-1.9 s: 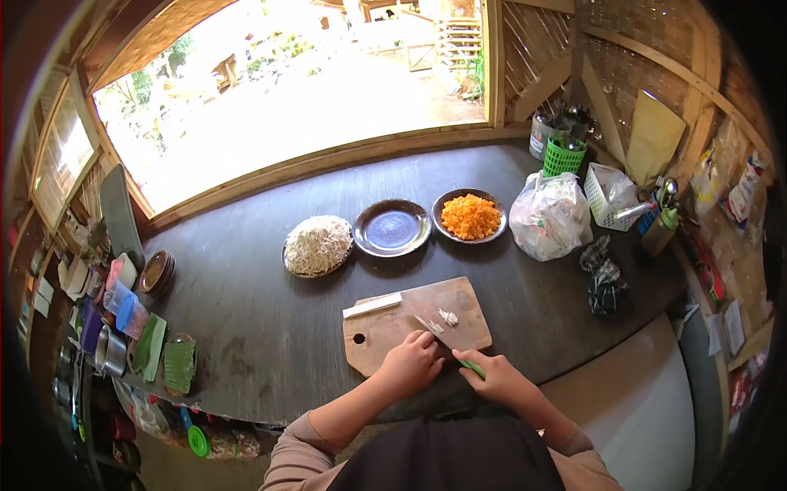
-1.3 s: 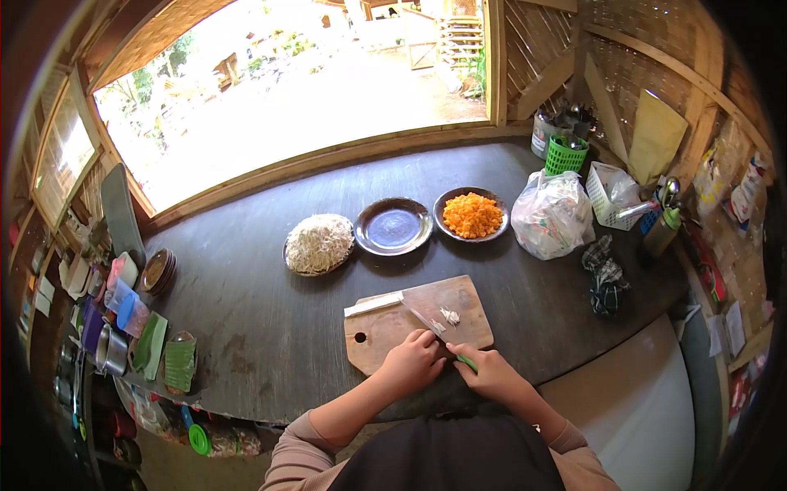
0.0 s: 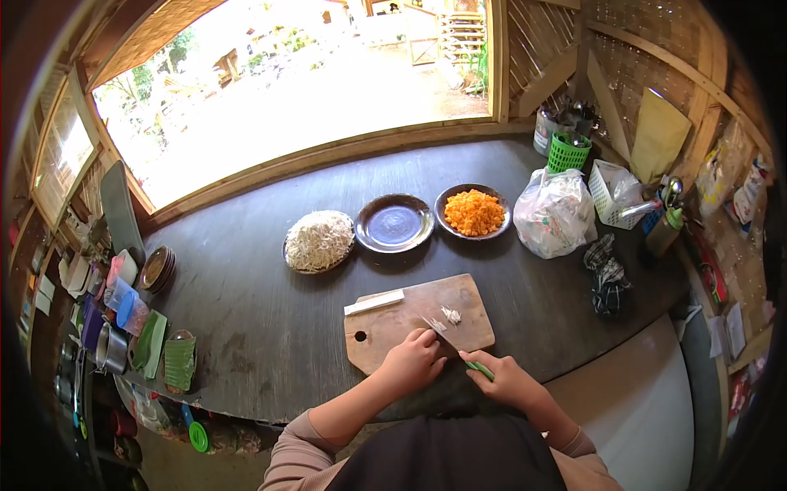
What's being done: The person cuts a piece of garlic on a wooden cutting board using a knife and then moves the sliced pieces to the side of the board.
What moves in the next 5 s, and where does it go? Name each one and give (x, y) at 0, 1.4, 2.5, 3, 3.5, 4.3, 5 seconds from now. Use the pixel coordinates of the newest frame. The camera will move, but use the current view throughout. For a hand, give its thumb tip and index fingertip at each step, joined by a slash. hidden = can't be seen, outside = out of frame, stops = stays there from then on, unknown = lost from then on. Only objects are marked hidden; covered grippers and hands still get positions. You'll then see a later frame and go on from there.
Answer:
green-handled knife: (459, 350) (461, 353) (457, 349) (463, 354) (449, 346) (446, 343) (443, 342)

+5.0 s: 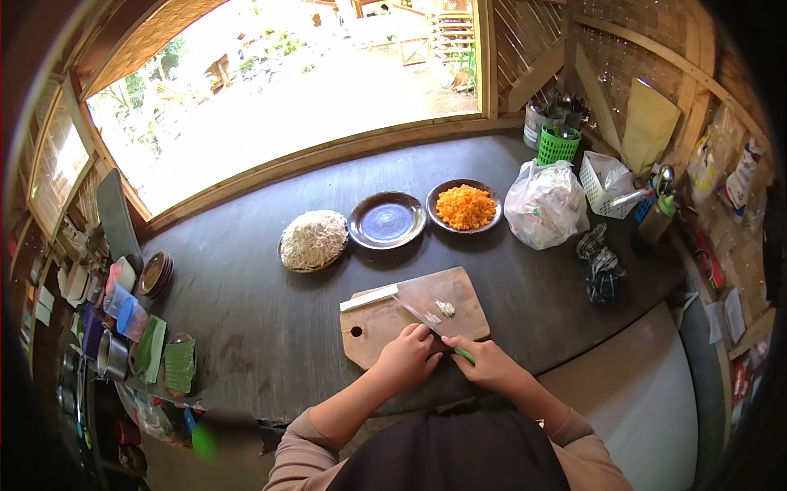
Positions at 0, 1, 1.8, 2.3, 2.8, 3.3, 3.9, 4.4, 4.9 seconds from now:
green-handled knife: (438, 334) (449, 343) (450, 344) (443, 340) (455, 347) (444, 340) (445, 342) (454, 348) (442, 339)
right hand: (453, 354)/(445, 336) (462, 361)/(454, 343) (464, 363)/(456, 343) (457, 360)/(450, 341) (466, 366)/(458, 346) (457, 360)/(450, 341) (458, 362)/(450, 342) (466, 368)/(459, 346) (455, 358)/(448, 339)

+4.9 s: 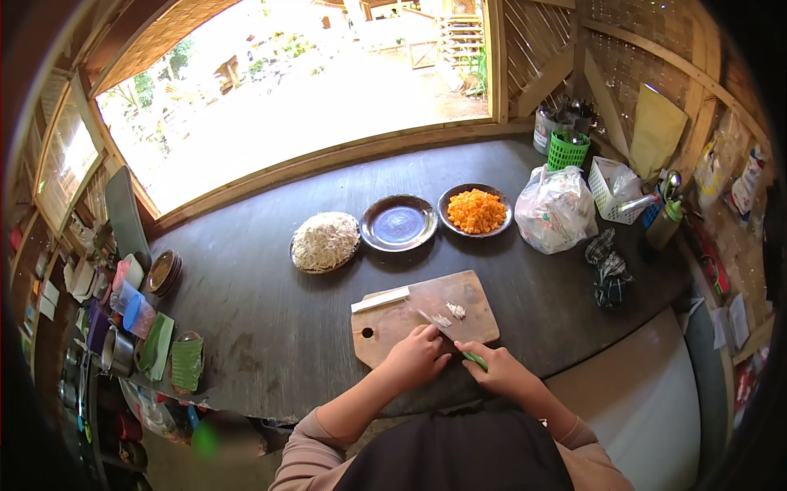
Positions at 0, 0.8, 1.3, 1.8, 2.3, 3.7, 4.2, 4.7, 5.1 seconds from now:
green-handled knife: (453, 341) (452, 341) (457, 347) (467, 353) (452, 341) (450, 342) (464, 326) (456, 330) (459, 333)
left hand: (447, 355)/(443, 342) (447, 357)/(443, 343) (447, 356)/(443, 341) (447, 356)/(440, 344) (448, 356)/(440, 344) (447, 355)/(444, 343) (431, 342)/(440, 334) (427, 341)/(438, 331) (439, 351)/(443, 332)
right hand: (466, 360)/(459, 341) (466, 360)/(458, 342) (471, 366)/(463, 347) (479, 371)/(472, 351) (466, 362)/(459, 342) (464, 362)/(456, 342) (476, 352)/(471, 331) (477, 362)/(470, 339) (479, 361)/(471, 339)

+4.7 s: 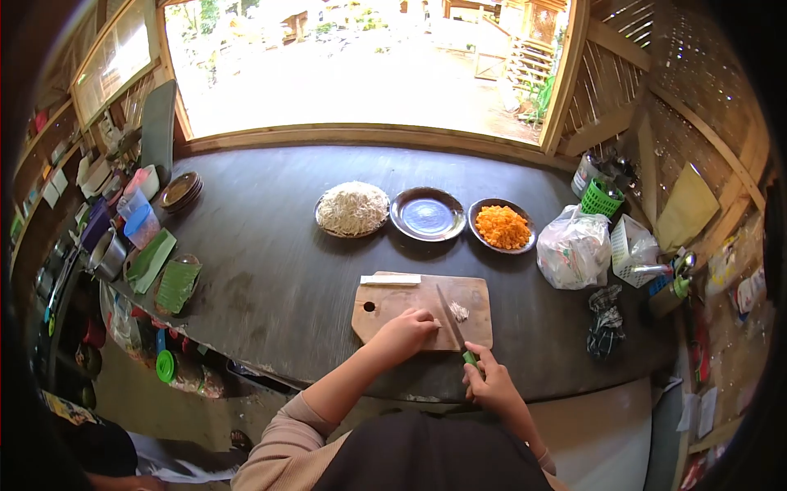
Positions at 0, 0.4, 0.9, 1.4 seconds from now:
left hand: (425, 332)/(438, 325) (433, 344)/(442, 328) stops

